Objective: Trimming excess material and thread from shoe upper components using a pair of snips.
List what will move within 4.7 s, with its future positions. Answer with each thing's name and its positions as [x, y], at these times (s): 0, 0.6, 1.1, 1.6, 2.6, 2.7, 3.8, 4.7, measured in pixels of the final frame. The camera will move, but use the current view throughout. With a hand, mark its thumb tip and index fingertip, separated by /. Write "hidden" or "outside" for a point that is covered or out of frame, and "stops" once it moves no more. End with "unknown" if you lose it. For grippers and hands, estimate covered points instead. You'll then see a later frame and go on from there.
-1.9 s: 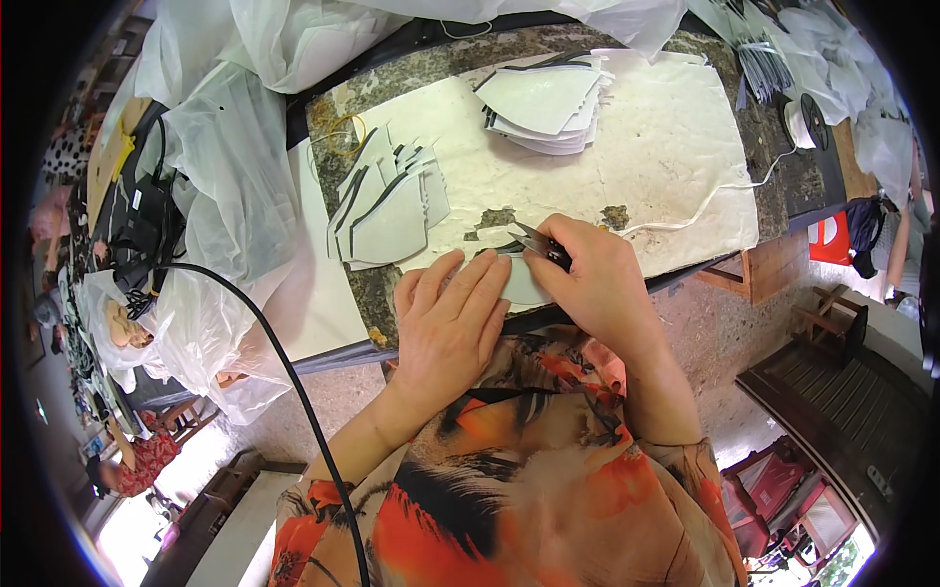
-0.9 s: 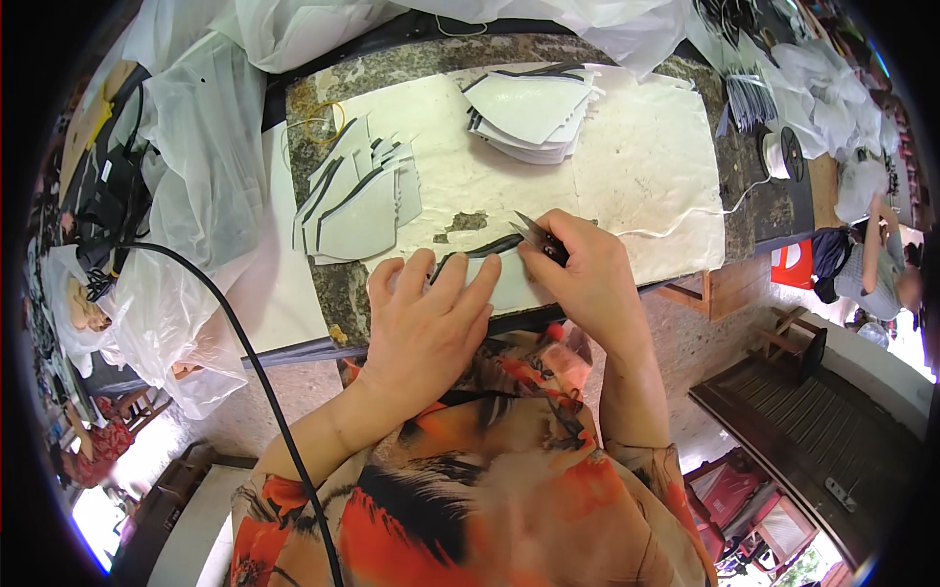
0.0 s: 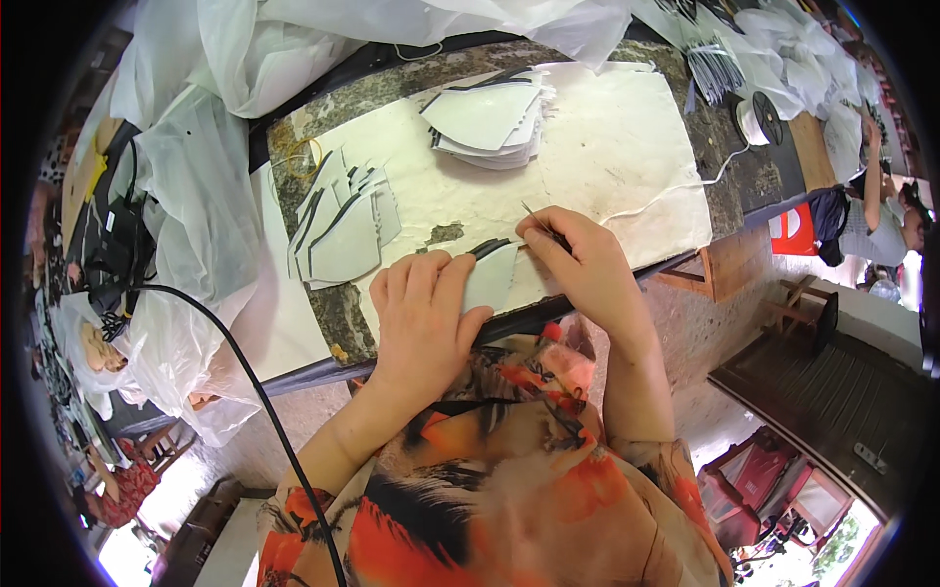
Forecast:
black thread snips: [549, 232] [536, 263] [540, 262] [518, 273] [510, 243] [521, 240] [523, 259] [527, 300]
grey shoe piece with black trim: [488, 277] [484, 285] [472, 329] [446, 335] [454, 336] [454, 337] [342, 227] [329, 218]
thin white tape strand: [664, 192] [656, 199] [663, 195] [646, 188] [646, 187] [646, 187] [606, 205] [632, 210]
left hand: [483, 313]/[471, 261] [490, 305]/[465, 262] [501, 307]/[485, 300] [467, 300]/[469, 292] [467, 293]/[476, 278] [465, 294]/[474, 279] [321, 247]/[305, 212] [459, 329]/[455, 315]
right hand: [524, 241]/[533, 231] [521, 265]/[516, 247] [516, 285]/[506, 267] [529, 277]/[515, 263] [511, 237]/[506, 290] [516, 233]/[510, 284] [497, 258]/[491, 267] [489, 315]/[494, 306]

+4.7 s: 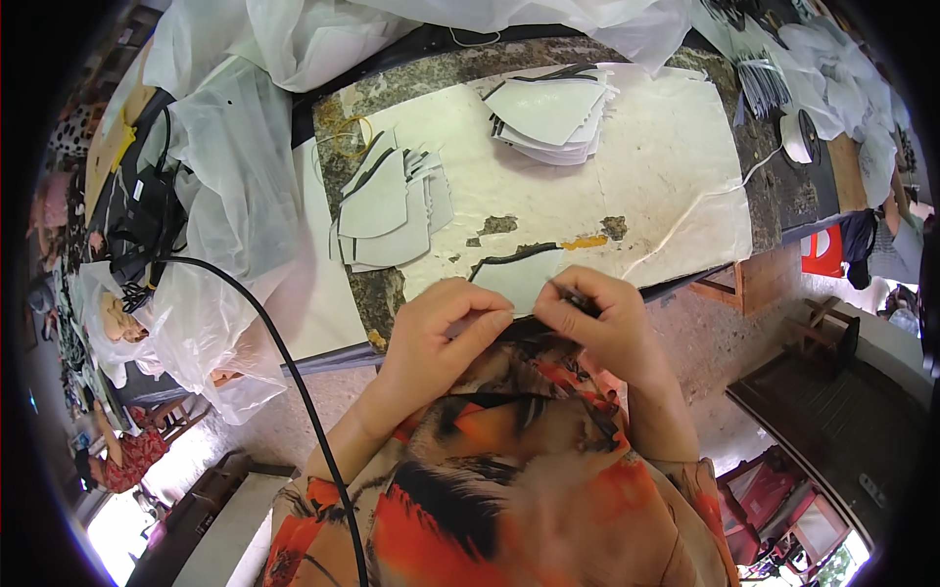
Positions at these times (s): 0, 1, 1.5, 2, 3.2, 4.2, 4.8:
black thread snips: [576, 299] [523, 267] [534, 264] [543, 266] [586, 225] [578, 218] [580, 218]
grey shoe piece with black trim: [517, 277] [501, 293] [507, 294] [511, 292] [521, 285] [516, 281] [512, 277]
thin white tape strand: [684, 219] [674, 208] [672, 208] [677, 212] [698, 188] [700, 185] [709, 187]
left hand: [505, 323]/[501, 309] [492, 323]/[494, 293] [495, 315]/[494, 292] [495, 313]/[499, 269] [505, 309]/[514, 268] [502, 307]/[515, 266] [503, 308]/[523, 259]
right hand: [537, 312]/[541, 303] [509, 268]/[519, 268] [523, 266]/[536, 264] [536, 266]/[546, 264] [573, 239]/[587, 230] [563, 231]/[577, 222] [572, 235]/[580, 219]

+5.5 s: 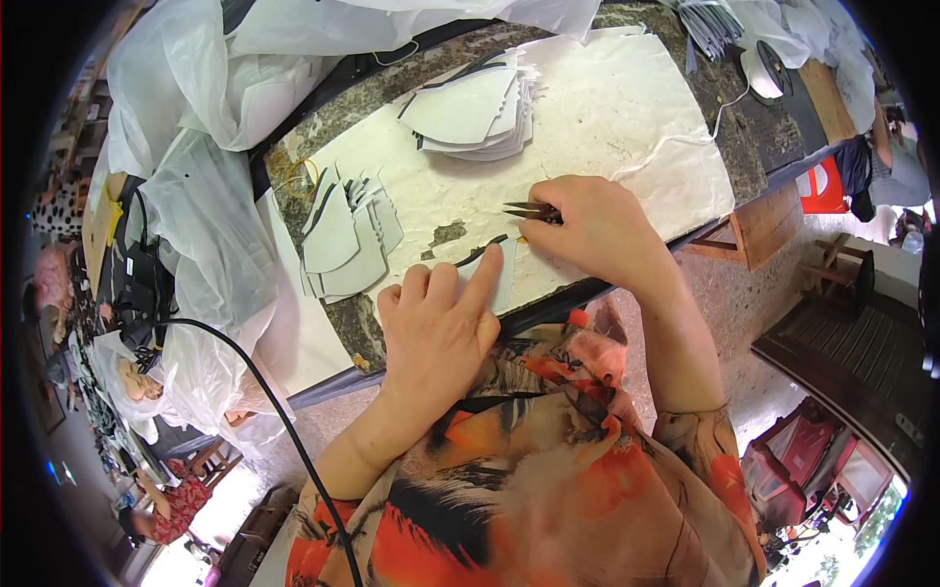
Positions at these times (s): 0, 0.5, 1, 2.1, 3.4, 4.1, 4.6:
black thread snips: [538, 213] [527, 224] [540, 233] [548, 234] hidden [569, 213] [573, 213]
grey shoe piece with black trim: [493, 274] [488, 276] [485, 289] [482, 320] [476, 329] [481, 319] [470, 319]
thin white tape strand: [662, 142] [662, 160] [656, 160] [659, 159] [645, 157] [635, 117] [635, 117]
left hand: [477, 309]/[494, 249] [474, 304]/[464, 245] [474, 311]/[454, 279] [489, 305]/[501, 275] [478, 310]/[487, 279] [478, 306]/[473, 282] [470, 337]/[454, 252]
right hand: [529, 225]/[546, 216] [530, 232]/[540, 224] [520, 256]/[527, 235] [535, 259]/[517, 238] [486, 271]/[503, 290] [588, 230]/[593, 192] [483, 304]/[496, 303]

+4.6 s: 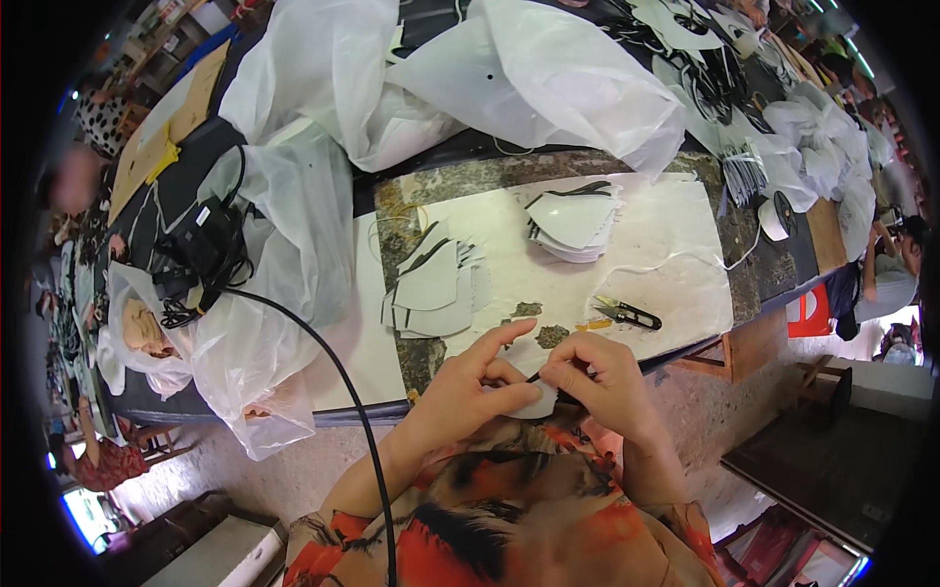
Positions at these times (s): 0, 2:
loose stack of grey shoe pieces: [433, 291] [473, 337]
left hand: [526, 394]/[524, 325] [464, 372]/[436, 280]
right hand: [545, 370]/[553, 371] [506, 351]/[490, 310]

